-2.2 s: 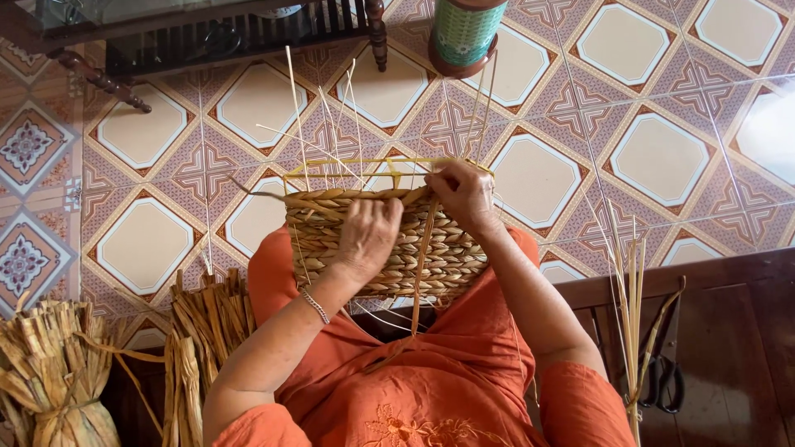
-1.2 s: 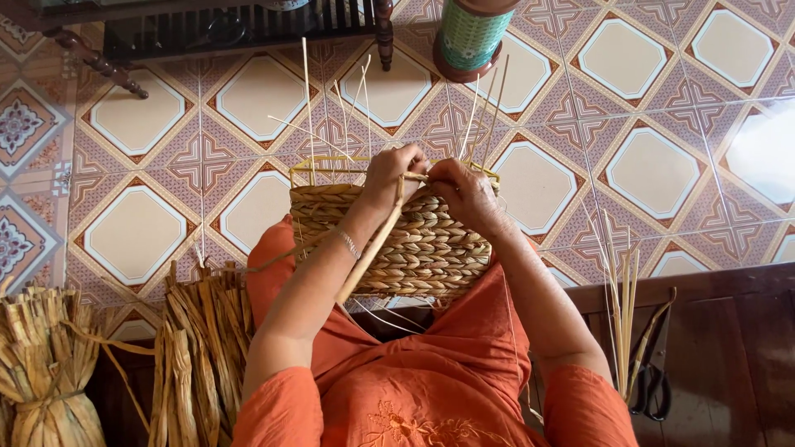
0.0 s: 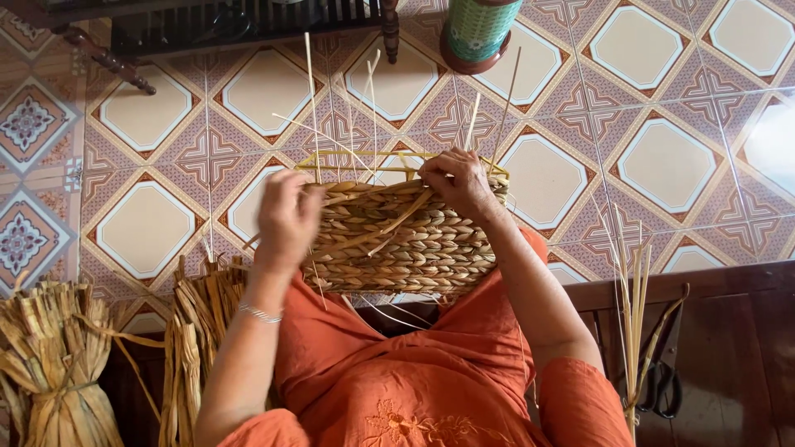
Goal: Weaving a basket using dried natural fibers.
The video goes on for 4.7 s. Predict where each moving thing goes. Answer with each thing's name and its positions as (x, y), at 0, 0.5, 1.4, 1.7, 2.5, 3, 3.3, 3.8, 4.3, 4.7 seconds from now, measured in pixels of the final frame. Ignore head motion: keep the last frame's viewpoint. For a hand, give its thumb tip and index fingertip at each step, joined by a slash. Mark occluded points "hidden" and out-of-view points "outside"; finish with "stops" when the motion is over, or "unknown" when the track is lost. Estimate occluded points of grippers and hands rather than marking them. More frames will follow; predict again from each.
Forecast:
dried fiber strand: hidden hidden hidden hidden (210, 310) (255, 330) (333, 224) (342, 233) (321, 251) (369, 206)
left hand: (319, 188)/(309, 182) (222, 272)/(221, 274) (207, 277)/(202, 267) (231, 275)/(231, 273) (147, 222)/(155, 223) (277, 189)/(284, 182) (415, 181)/(413, 178) (427, 182)/(429, 177) (393, 213)/(387, 209) (370, 221)/(349, 213)
right hand: (424, 174)/(425, 172) (432, 171)/(432, 165) (433, 177)/(436, 177) (434, 176)/(436, 175) (431, 179)/(433, 178) (433, 179)/(433, 175) (433, 190)/(438, 187) (444, 180)/(448, 178) (434, 172)/(424, 168) (416, 189)/(416, 184)

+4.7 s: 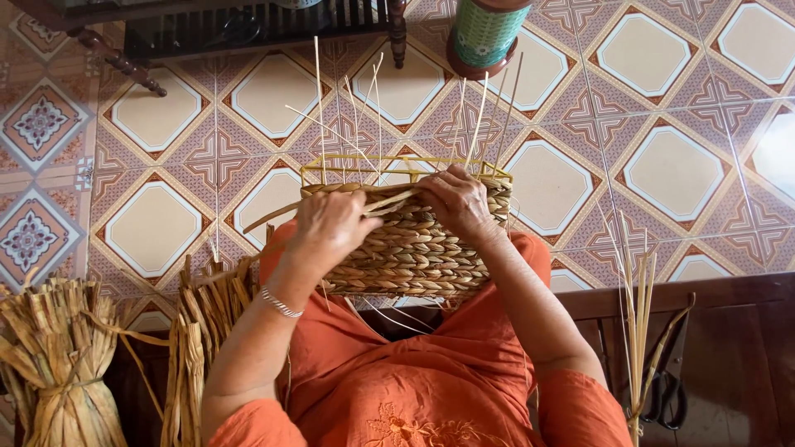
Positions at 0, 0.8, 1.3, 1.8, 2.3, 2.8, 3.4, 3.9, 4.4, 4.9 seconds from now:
dried fiber strand: (373, 206) (324, 187) (362, 131) (347, 127) (408, 158) (421, 157) (410, 194) (452, 174) (446, 181) (448, 188)
left hand: (374, 221)/(353, 213) (253, 173)/(253, 170) (420, 203)/(426, 195) (414, 220)/(418, 196) (354, 211)/(355, 200) (409, 167)/(407, 173) (406, 187)/(407, 189) (365, 162)/(365, 164) (411, 196)/(410, 197) (405, 198)/(413, 194)
right hand: (419, 191)/(419, 186) (423, 189)/(426, 184) (432, 210)/(433, 199) (426, 206)/(431, 200) (430, 208)/(426, 198) (435, 217)/(431, 210) (432, 218)/(433, 217) (449, 192)/(457, 188) (440, 198)/(437, 174) (423, 194)/(423, 181)

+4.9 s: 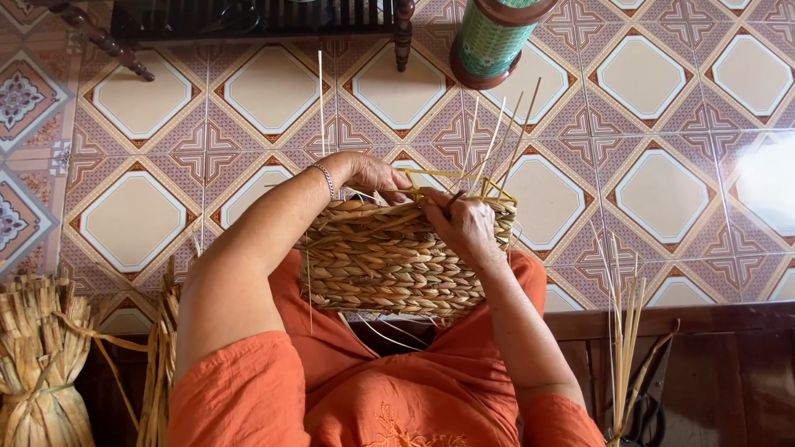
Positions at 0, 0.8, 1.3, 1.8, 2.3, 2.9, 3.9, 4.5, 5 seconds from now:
left hand: (404, 203)/(412, 198) (404, 200)/(404, 201) (413, 190)/(411, 195) (408, 203)/(416, 197) (416, 194)/(420, 199) (384, 179)/(374, 174) (387, 191)/(376, 193) (375, 182)/(371, 188) (400, 176)/(405, 179)
right hand: (426, 203)/(427, 189) (457, 202)/(470, 172) (447, 205)/(450, 214) (440, 197)/(441, 199) (426, 192)/(433, 195) (444, 199)/(447, 176) (429, 195)/(424, 175) (427, 190)/(423, 176) (430, 182)/(425, 181)

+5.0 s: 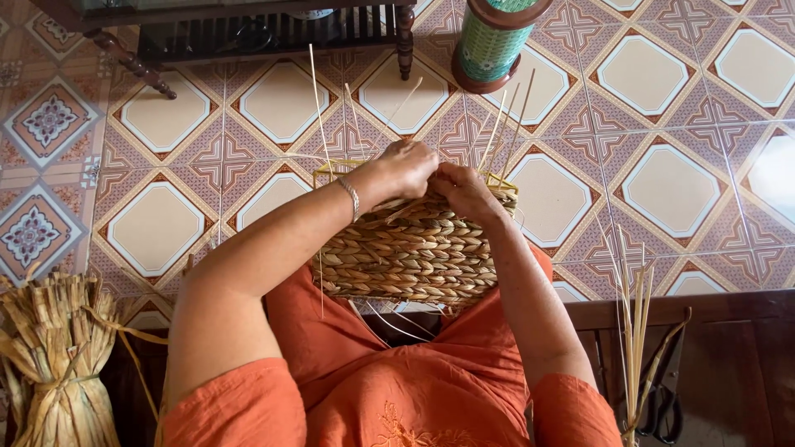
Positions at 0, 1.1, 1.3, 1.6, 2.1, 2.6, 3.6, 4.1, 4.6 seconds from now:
left hand: (404, 178)/(408, 180) (377, 244)/(377, 246) (328, 199)/(335, 204) (323, 212)/(337, 191) (372, 202)/(379, 193) (393, 201)/(393, 197) (381, 200)/(395, 196) (368, 189)/(371, 191) (365, 220)/(357, 205)
right hand: (432, 182)/(427, 182) (426, 180)/(434, 179) (425, 181)/(436, 174) (424, 185)/(448, 156) (422, 192)/(409, 178) (418, 188)/(420, 183) (410, 186)/(411, 185) (418, 179)/(424, 176) (408, 205)/(397, 184)

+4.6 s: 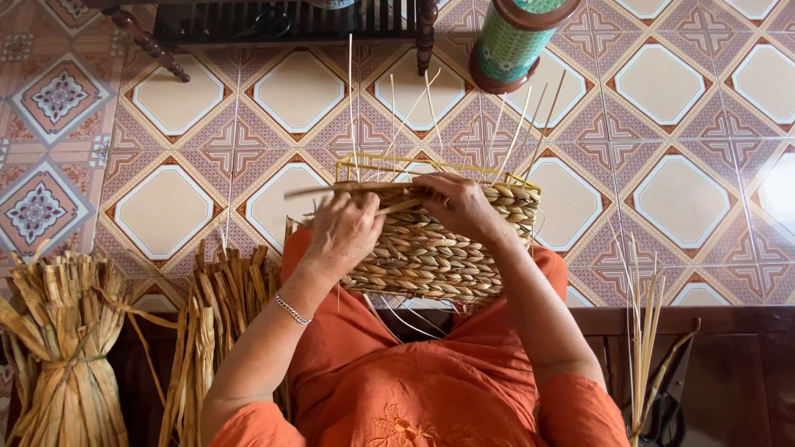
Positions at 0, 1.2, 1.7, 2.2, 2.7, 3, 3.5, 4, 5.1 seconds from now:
long dried fiber strand: hidden hidden hidden hidden hidden hidden (249, 292) (306, 168) (265, 173)
left hand: (379, 215)/(372, 200) (423, 168)/(413, 173) (429, 167)/(417, 166) (400, 206)/(408, 202) (345, 192)/(339, 180) (250, 259)/(231, 262) (264, 216)/(265, 205) (420, 189)/(417, 172) (362, 180)/(344, 174)
right hand: (424, 202)/(415, 180) (434, 191)/(434, 188) (435, 189)/(434, 185) (420, 184)/(422, 179) (420, 184)/(426, 175) (426, 183)/(426, 175) (426, 187)/(429, 181) (428, 202)/(434, 198) (409, 195)/(406, 175)

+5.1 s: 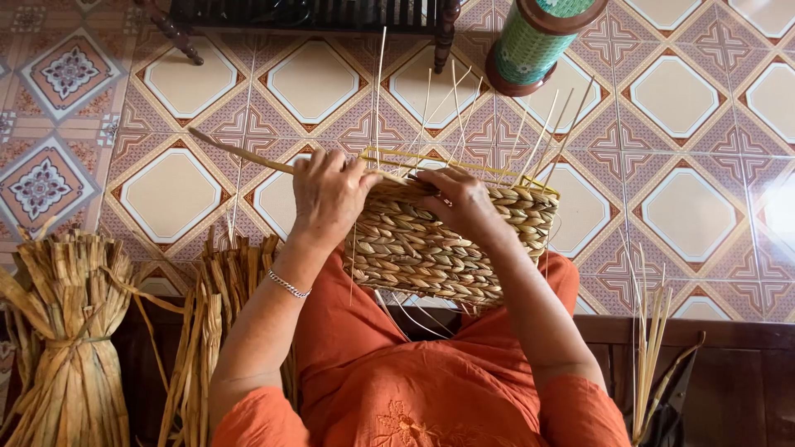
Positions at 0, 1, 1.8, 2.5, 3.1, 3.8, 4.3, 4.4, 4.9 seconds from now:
long dried fiber strand: (280, 165) (291, 247) (304, 235) (220, 166) (254, 179) (378, 234) (314, 193) (315, 193) (304, 208)
left hand: (377, 178)/(359, 171) (402, 188)/(419, 197) (364, 199)/(361, 181) (345, 172)/(340, 165) (410, 163)/(408, 168) (367, 185)/(360, 158) (378, 225)/(367, 204) (364, 216)/(361, 200) (384, 170)/(384, 164)
right hand: (423, 196)/(422, 175) (424, 177)/(426, 179) (421, 166)/(437, 148) (413, 185)/(414, 178) (424, 178)/(425, 171) (409, 175)/(412, 174) (405, 165)/(400, 163) (405, 169)/(395, 164) (408, 172)/(408, 170)

